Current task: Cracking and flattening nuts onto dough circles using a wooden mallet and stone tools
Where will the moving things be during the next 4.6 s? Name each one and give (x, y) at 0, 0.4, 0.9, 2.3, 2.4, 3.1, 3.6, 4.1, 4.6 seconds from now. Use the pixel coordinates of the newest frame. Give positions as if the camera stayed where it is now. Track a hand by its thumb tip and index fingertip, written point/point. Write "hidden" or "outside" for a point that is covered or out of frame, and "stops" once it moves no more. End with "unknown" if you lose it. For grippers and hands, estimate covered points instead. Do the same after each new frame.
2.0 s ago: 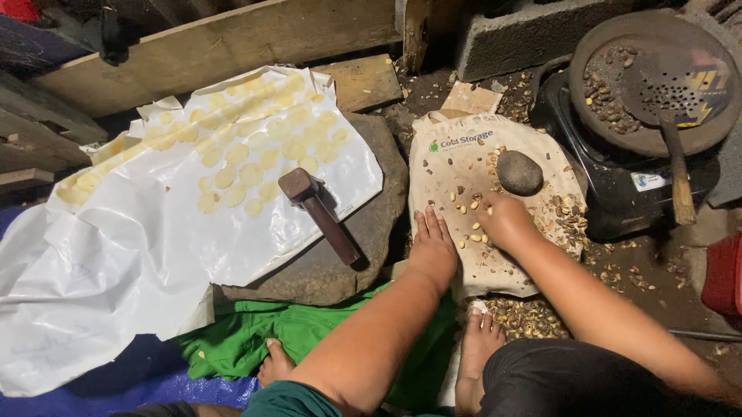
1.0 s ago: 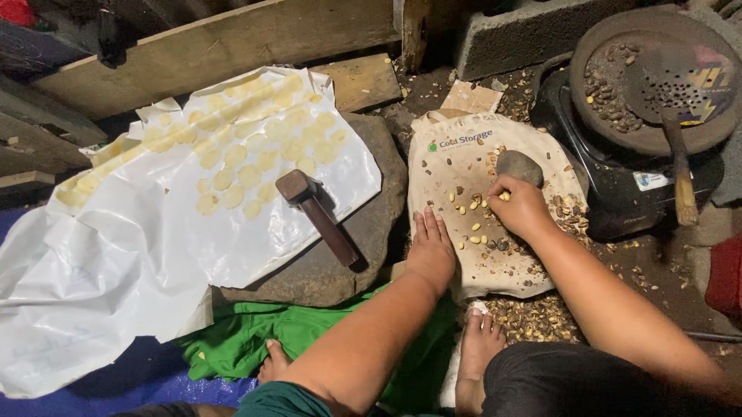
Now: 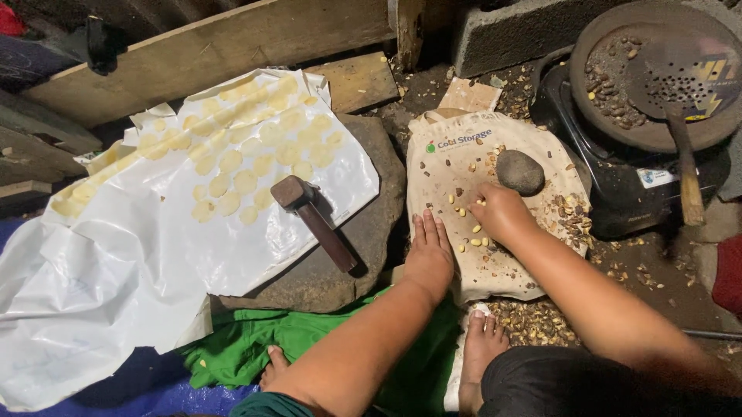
handful of pale shelled nuts: (473, 231) (473, 231) (473, 231) (467, 233) (464, 233) (470, 238) (473, 239) (446, 238) (430, 261)
left hand: (439, 253)/(436, 220) (439, 251)/(437, 219) (460, 263)/(443, 222) (457, 211)/(472, 215) (459, 209)/(474, 213) (473, 240)/(476, 233) (477, 240)/(475, 237) (447, 228)/(451, 231) (434, 242)/(443, 251)
right hand: (471, 210)/(476, 203) (458, 216)/(456, 209) (490, 223)/(485, 216) (482, 231)/(477, 228) (482, 227)/(471, 224) (503, 241)/(504, 236) (507, 233)/(508, 232) (492, 245)/(486, 234) (486, 254)/(476, 244)

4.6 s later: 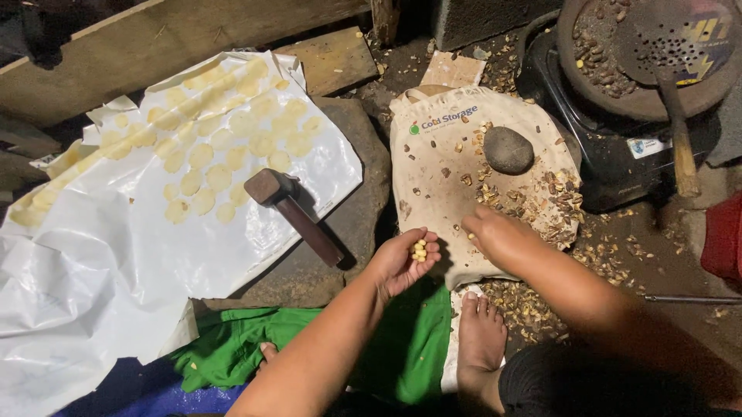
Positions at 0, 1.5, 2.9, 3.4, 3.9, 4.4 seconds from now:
brown mallet: (288, 208) (288, 208) (325, 133) (322, 125) (317, 119) (314, 151)
handful of pale shelled nuts: (420, 250) (315, 223) hidden hidden (254, 183) hidden
left hand: (422, 230)/(432, 238) (299, 199)/(312, 179) (261, 163)/(258, 159) (255, 159)/(254, 157) (317, 161)/(300, 134) (257, 169)/(251, 166)
right hand: (476, 239)/(466, 229) (387, 269)/(388, 262) (318, 155)/(352, 144) (313, 145)/(350, 133) (309, 132)/(324, 147) (311, 166)/(343, 163)

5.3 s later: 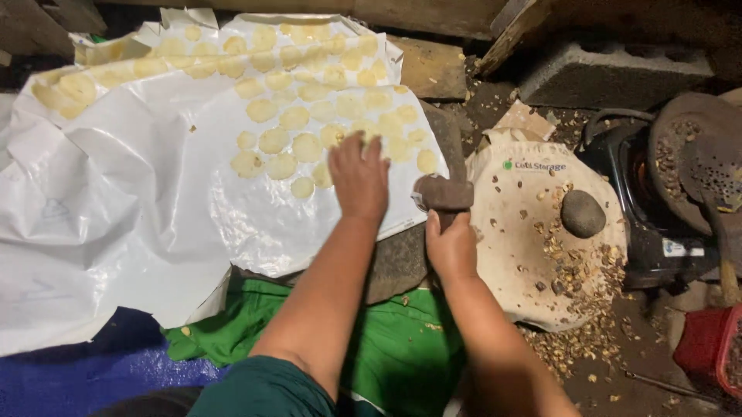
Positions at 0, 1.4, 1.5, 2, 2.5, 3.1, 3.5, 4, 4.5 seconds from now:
brown mallet: (445, 200) (445, 205) (450, 194) (455, 179) (444, 203) (418, 184) (427, 186) (517, 128) (519, 140)
left hand: (392, 171)/(384, 155) (363, 168)/(347, 148) (354, 165)/(347, 156) (366, 167)/(357, 157) (373, 162)/(368, 159) (365, 168)/(356, 151) (365, 167)/(363, 163) (406, 185)/(410, 183) (420, 188)/(411, 181)
right hand: (434, 218)/(455, 225) (431, 216)/(458, 218) (438, 208)/(465, 207) (439, 191)/(460, 196) (434, 215)/(455, 223) (411, 194)/(437, 192) (416, 197)/(438, 199) (508, 142)/(508, 147) (515, 156)/(510, 167)

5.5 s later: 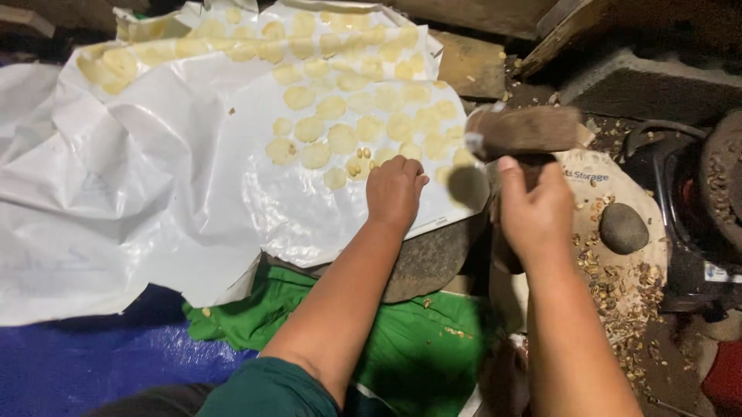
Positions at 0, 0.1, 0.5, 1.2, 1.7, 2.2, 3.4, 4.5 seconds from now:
brown mallet: (524, 141) (539, 152) (458, 180) (429, 188) (442, 178) (470, 212) (472, 179) (455, 198)
left hand: (425, 184)/(415, 179) (423, 183)/(414, 175) (372, 160)/(373, 152) (357, 166)/(351, 154) (368, 167)/(363, 167) (408, 188)/(403, 185) (344, 198)/(349, 191) (356, 180)/(361, 169)
right hand: (488, 168)/(511, 181) (496, 167)/(510, 168) (441, 188)/(457, 198) (419, 202)/(445, 203) (428, 193)/(450, 198) (462, 222)/(482, 213) (457, 197)/(475, 205) (438, 203)/(448, 216)

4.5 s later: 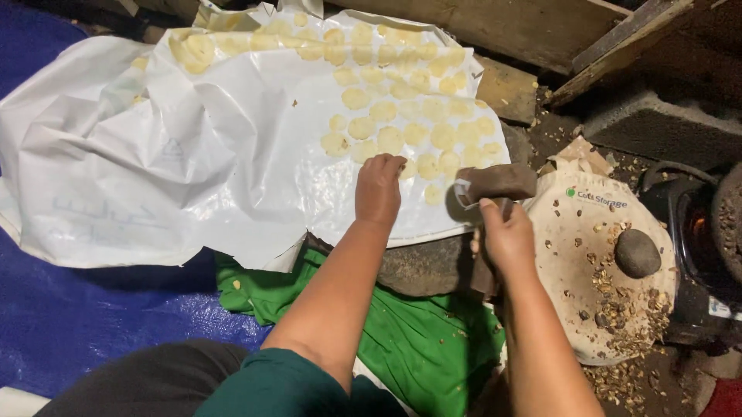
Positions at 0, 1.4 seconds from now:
brown mallet: (495, 199) (443, 192)
left hand: (401, 173)/(408, 164) (384, 150)/(362, 122)
right hand: (479, 201)/(485, 216) (436, 207)/(459, 205)

